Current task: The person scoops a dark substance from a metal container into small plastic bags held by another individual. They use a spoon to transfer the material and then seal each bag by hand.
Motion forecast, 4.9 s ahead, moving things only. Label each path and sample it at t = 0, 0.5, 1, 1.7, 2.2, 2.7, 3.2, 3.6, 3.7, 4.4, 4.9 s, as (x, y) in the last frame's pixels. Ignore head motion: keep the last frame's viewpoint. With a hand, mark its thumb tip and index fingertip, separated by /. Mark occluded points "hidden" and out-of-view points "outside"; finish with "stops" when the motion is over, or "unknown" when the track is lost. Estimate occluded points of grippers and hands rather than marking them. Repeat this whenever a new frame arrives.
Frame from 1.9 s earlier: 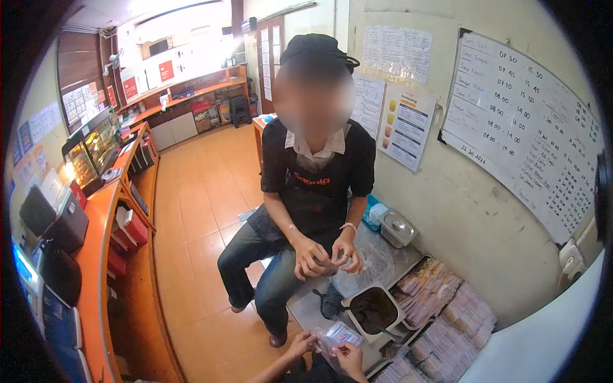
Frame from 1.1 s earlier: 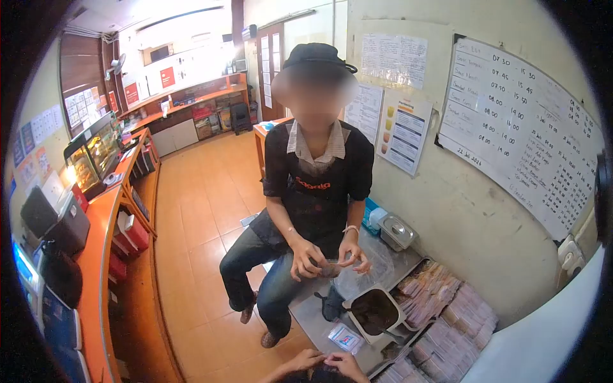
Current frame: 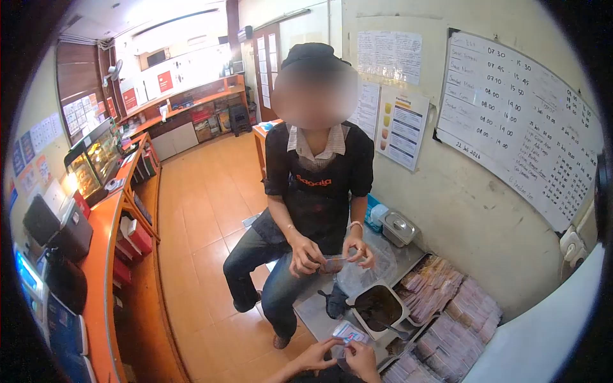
black long-handled ladle: (390, 327) (390, 327) (390, 327) (389, 327) (380, 323) (384, 328) (380, 325) (377, 318) (377, 317) (381, 321) (385, 321)
small clear plastic bag: (338, 350) (342, 347) (341, 348) (341, 341) (358, 344) (362, 345) (361, 345) (358, 342) (357, 342) (356, 339) (358, 344)
left hand: (339, 362)/(342, 344) (342, 359)/(344, 334) (346, 356)/(348, 340) (347, 347)/(342, 337) (364, 354)/(365, 337) (370, 352)/(369, 333) (368, 351)/(368, 335) (363, 352)/(362, 328) (362, 352)/(360, 325) (363, 345)/(362, 325) (363, 351)/(364, 328)
right hand: (347, 349)/(349, 347) (352, 350)/(354, 350) (350, 349)/(354, 349) (390, 327)/(388, 329) (378, 323)/(378, 317) (381, 333)/(380, 329) (379, 326)/(378, 322) (375, 322)/(374, 315) (374, 321)/(373, 315) (380, 322)/(379, 318) (386, 323)/(384, 322)

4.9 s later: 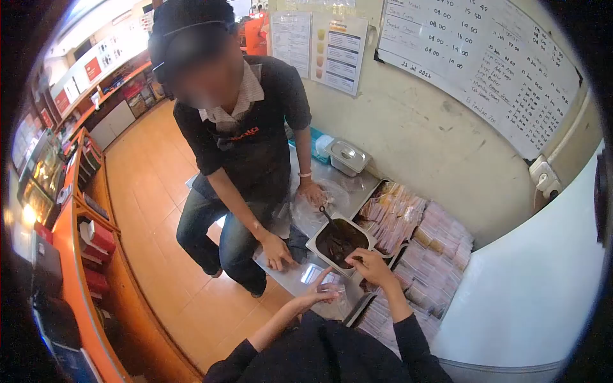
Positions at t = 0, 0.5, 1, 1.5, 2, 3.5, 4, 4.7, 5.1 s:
black long-handled ladle: (351, 259) (350, 255) (354, 253) (348, 254) (353, 257) (349, 258) (355, 255) (368, 243) (368, 249)
small clear plastic bag: (329, 288) (329, 286) (330, 286) (331, 285) (330, 287) (326, 282) (324, 280) (299, 238) (314, 233)
left hand: (336, 295)/(331, 269) (336, 294)/(332, 268) (336, 294)/(334, 270) (336, 295)/(333, 270) (336, 296)/(333, 271) (334, 292)/(322, 261) (331, 289)/(323, 262) (311, 240)/(301, 225) (323, 241)/(313, 222)
right hand: (352, 261)/(349, 260) (349, 259)/(353, 257) (353, 253)/(356, 253) (345, 250)/(344, 248) (350, 260)/(349, 260) (349, 258)/(345, 256) (372, 257)/(365, 256) (395, 253)/(386, 250) (395, 258)/(387, 256)

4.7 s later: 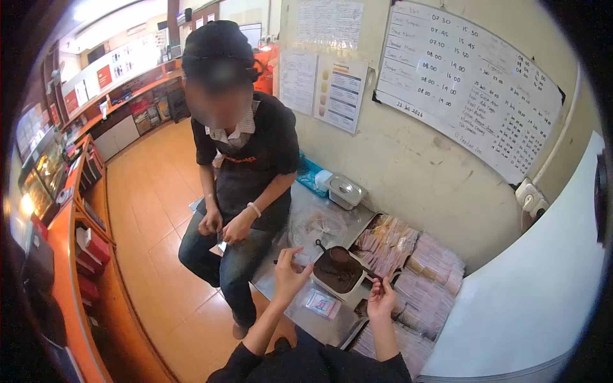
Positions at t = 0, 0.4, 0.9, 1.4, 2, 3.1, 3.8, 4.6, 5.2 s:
black long-handled ladle: (363, 269) (363, 274) (376, 261) (377, 265) (368, 278) (385, 270) (363, 283) (361, 276) (359, 278)
small clear plastic bag: (300, 262) (313, 258) (336, 261) (342, 260) (344, 260) (333, 266) (323, 304) (331, 309) (330, 308)
left hand: (311, 264)/(302, 250) (321, 265)/(313, 249) (343, 267)/(332, 242) (350, 267)/(336, 240) (352, 264)/(340, 240) (340, 272)/(329, 248) (330, 309)/(326, 297) (336, 321)/(334, 296) (335, 320)/(332, 294)
right hand: (389, 278)/(380, 275) (389, 282)/(381, 280) (405, 270)/(396, 267) (405, 272)/(395, 268) (381, 286)/(378, 280) (415, 275)/(404, 274) (369, 282)/(365, 283) (358, 276)/(359, 274) (357, 274)/(352, 278)

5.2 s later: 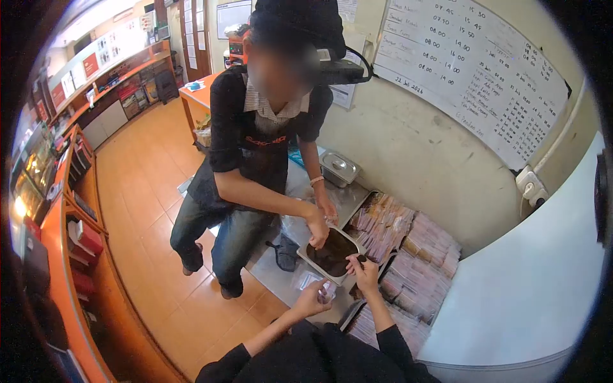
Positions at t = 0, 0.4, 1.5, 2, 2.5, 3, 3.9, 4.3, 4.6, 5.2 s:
black long-handled ladle: (355, 260) (349, 264) (368, 267) (385, 251) (389, 254) (385, 262) (360, 275) (376, 263) (392, 255) (366, 263)
small clear plastic bag: (326, 292) (326, 292) (322, 283) (330, 262) (337, 256) (347, 253) (348, 254) (345, 253) (346, 254) (356, 228)
left hand: (331, 304)/(327, 277) (333, 304)/(328, 279) (330, 289)/(326, 275) (338, 268)/(331, 248) (344, 262)/(336, 241) (356, 259)/(346, 238) (357, 257)/(347, 238) (355, 257)/(345, 239) (353, 259)/(346, 240) (365, 237)/(356, 221)
right hand: (353, 257)/(348, 260) (347, 262)/(348, 261) (393, 266)/(384, 267) (416, 255)/(406, 254) (425, 257)/(412, 255) (414, 261)/(400, 258) (366, 280)/(368, 274) (408, 261)/(394, 260) (428, 256)/(415, 255) (380, 256)/(373, 259)

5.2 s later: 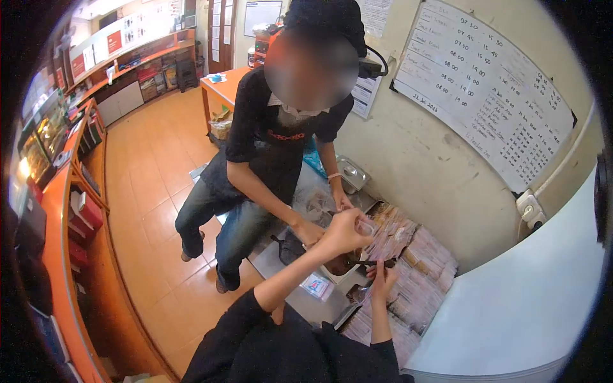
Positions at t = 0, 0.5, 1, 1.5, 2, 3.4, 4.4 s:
black long-handled ladle: (369, 263) (366, 262) (368, 256) (373, 245) stops
small clear plastic bag: (364, 228) (378, 222) (376, 250) (376, 252) (367, 268) (366, 292) (365, 293)
left hand: (371, 237)/(365, 222) (383, 232)/(374, 218) (377, 255)/(368, 240) (370, 241)/(367, 239) (355, 263)/(358, 259) (297, 283)/(297, 280) (305, 279)/(295, 277)
right hand: (382, 260)/(374, 262) (367, 258)/(361, 259) (370, 256)/(382, 243) (386, 250)/(389, 250) (367, 266)/(370, 263) (361, 296)/(363, 300) (324, 295)/(330, 293)

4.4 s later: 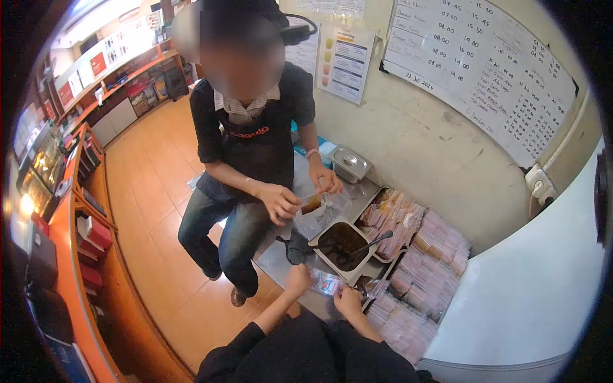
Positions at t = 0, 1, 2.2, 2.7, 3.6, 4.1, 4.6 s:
small clear plastic bag: (324, 282) (297, 270) (312, 282) (318, 288) (297, 271) (307, 243) (316, 237)
left hand: (314, 277)/(305, 276) (284, 259)/(283, 261) (310, 294)/(303, 282) (319, 296)/(314, 268) (306, 269)/(296, 265) (314, 240)/(302, 230) (329, 240)/(310, 224)
right hand: (336, 292)/(342, 289) (310, 280)/(308, 279) (327, 287)/(333, 285) (331, 286)/(334, 285) (363, 271)/(362, 274) (375, 265)/(374, 267) (372, 266)/(371, 267)

